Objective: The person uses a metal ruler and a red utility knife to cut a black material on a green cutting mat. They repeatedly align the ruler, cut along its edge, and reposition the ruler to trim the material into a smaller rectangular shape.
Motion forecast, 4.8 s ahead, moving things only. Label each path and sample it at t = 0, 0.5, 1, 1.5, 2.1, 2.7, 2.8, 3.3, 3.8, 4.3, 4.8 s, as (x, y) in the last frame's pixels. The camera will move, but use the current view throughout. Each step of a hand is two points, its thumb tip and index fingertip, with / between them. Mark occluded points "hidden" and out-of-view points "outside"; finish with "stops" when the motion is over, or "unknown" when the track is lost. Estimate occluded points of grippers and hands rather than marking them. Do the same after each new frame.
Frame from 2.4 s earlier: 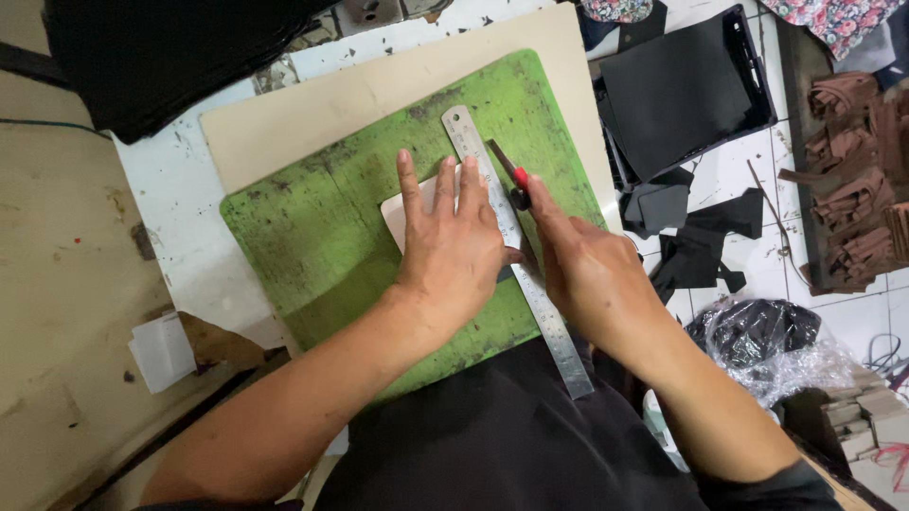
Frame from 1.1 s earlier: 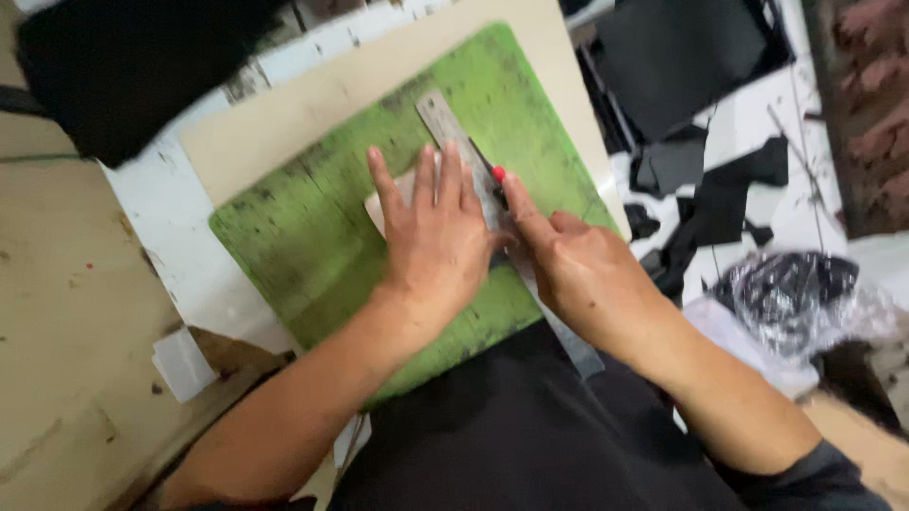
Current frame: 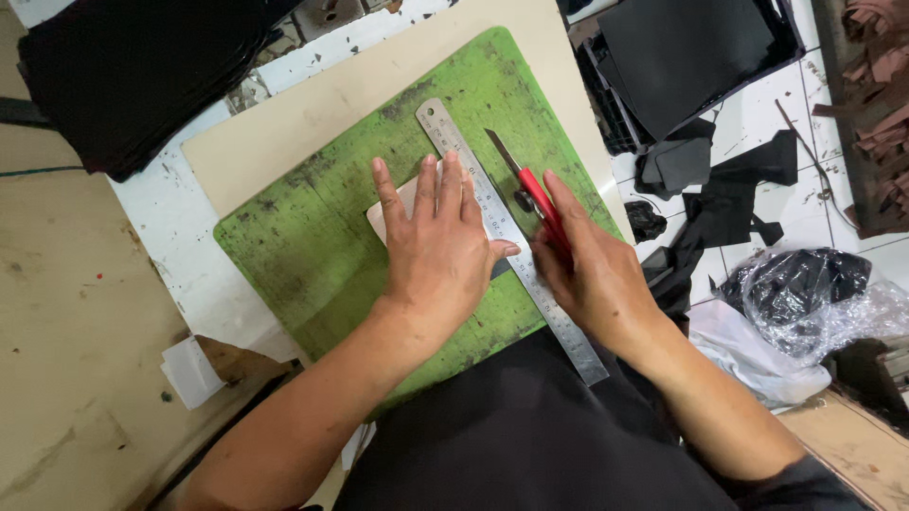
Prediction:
red utility knife: (533, 189) (541, 147) (516, 182) (512, 177) (514, 173) (508, 154) (511, 153) (538, 198) (542, 193) (527, 206) (619, 106)
right hand: (539, 250)/(551, 176) (543, 219)/(558, 130) (538, 252)/(535, 160) (533, 238)/(537, 154) (531, 231)/(538, 141) (530, 213)/(536, 109) (530, 212)/(539, 111) (549, 266)/(558, 160) (547, 257)/(574, 151) (543, 259)/(560, 161) (604, 172)/(678, 70)

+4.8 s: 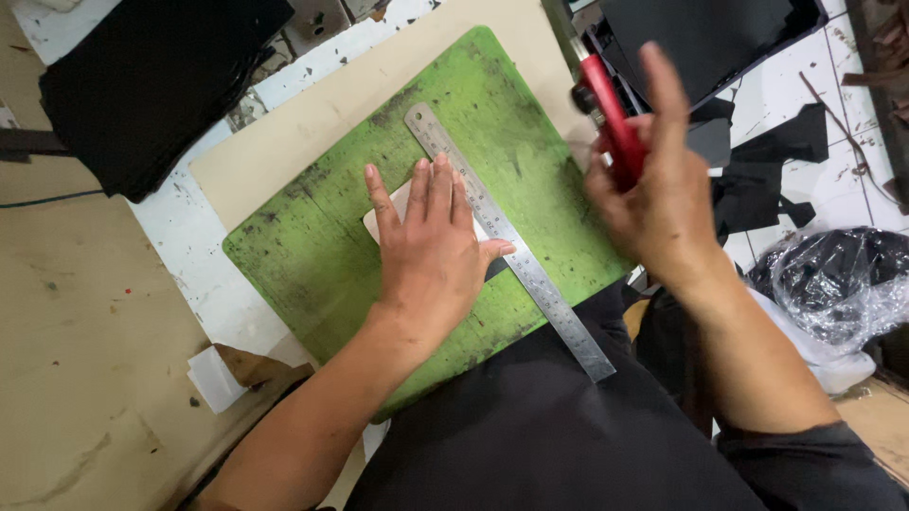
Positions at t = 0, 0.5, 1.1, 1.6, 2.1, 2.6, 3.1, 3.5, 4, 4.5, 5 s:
red utility knife: (602, 94) (642, 177) (603, 315) (704, 385) (728, 299) (710, 331) (676, 318) (688, 245) (658, 89) (510, 21) (609, 319)
metal ruler: (508, 243) (506, 242) (510, 221) (612, 223) (715, 144) (671, 184) (655, 178) (657, 140) (604, 39) (453, 15) (545, 217)
green cutting mat: (425, 221) (425, 221) (425, 221) (425, 221) (425, 221) (437, 224) (434, 226) (436, 221) (450, 217) (432, 229) (418, 224)
white square template card: (418, 223) (418, 223) (418, 223) (418, 223) (418, 223) (440, 222) (449, 209) (437, 201) (416, 212) (381, 236) (368, 235)
black material piece: (496, 267) (496, 267) (496, 267) (496, 267) (496, 267) (478, 277) (472, 279) (478, 259) (476, 220) (434, 195) (437, 188)
left hand: (515, 245)/(455, 177) (514, 248)/(455, 179) (510, 253)/(455, 177) (495, 238)/(457, 181) (478, 242)/(453, 194) (331, 207)/(309, 171) (302, 219)/(281, 185) (292, 257)/(267, 233) (324, 358)/(309, 330) (366, 400)/(336, 366) (437, 253)/(402, 211)
right hand: (594, 162)/(658, 53) (608, 251)/(683, 139) (585, 339)/(611, 301) (646, 363)/(683, 334) (655, 295)/(672, 270) (644, 338)/(658, 308) (599, 343)/(629, 301) (594, 279)/(631, 248) (562, 154)/(590, 124) (474, 109)/(486, 66) (577, 347)/(600, 301)

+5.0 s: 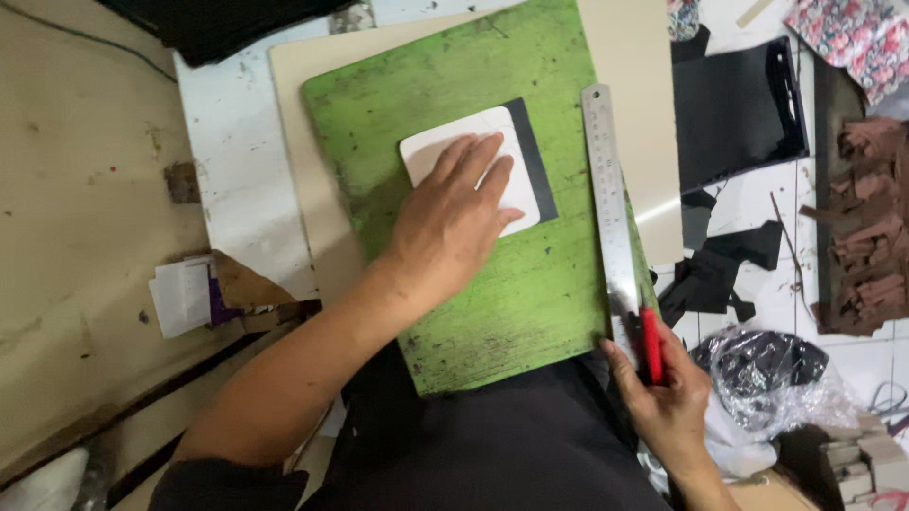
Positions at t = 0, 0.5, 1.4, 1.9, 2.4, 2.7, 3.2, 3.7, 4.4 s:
red utility knife: (649, 329) (624, 366) (528, 318) stops
metal ruler: (612, 220) (602, 224) (512, 182) stops
left hand: (518, 217)/(505, 164) (508, 214)/(503, 160) (509, 219)/(496, 136) stops
right hand: (611, 349)/(642, 311) (604, 371)/(637, 329) (545, 337)/(560, 282) (545, 336)/(559, 280) (546, 337)/(558, 279) (546, 341)/(556, 280) stops

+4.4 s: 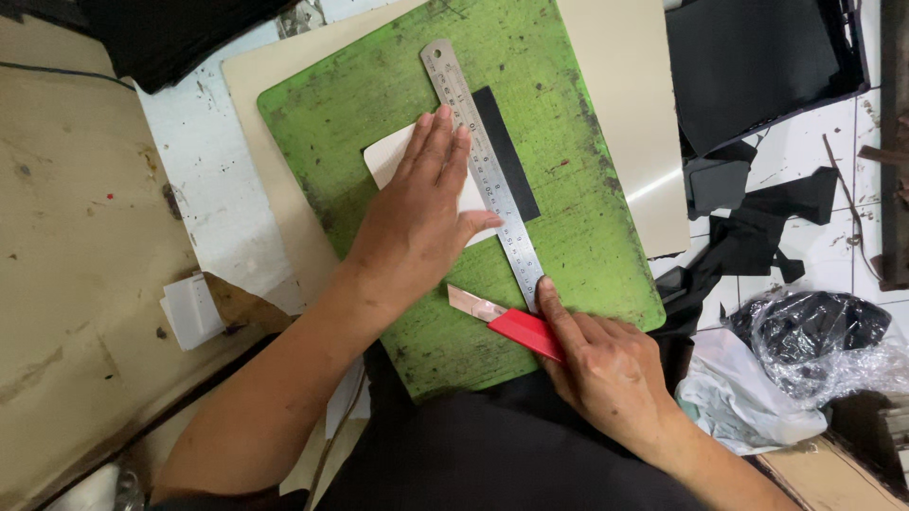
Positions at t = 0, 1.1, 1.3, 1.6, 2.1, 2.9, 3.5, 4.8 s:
red utility knife: (511, 324) (587, 277) (568, 190) (508, 146) (505, 155) (500, 124) (561, 288) (587, 181)
metal ruler: (489, 180) (502, 211) (503, 210) (504, 210) (505, 206) (505, 214) (502, 205) (504, 220)
left hand: (498, 225)/(465, 129) (513, 230)/(460, 129) (512, 227)/(465, 143) (500, 221)/(467, 145) (502, 227)/(470, 149) (507, 225)/(468, 148) (513, 230)/(466, 135) (510, 234)/(463, 145)
right hand: (541, 350)/(545, 283) (608, 321)/(603, 260) (583, 267)/(590, 193) (537, 223)/(531, 145) (526, 243)/(522, 162) (518, 208)/(514, 123) (595, 383)/(575, 300) (560, 253)/(584, 194)

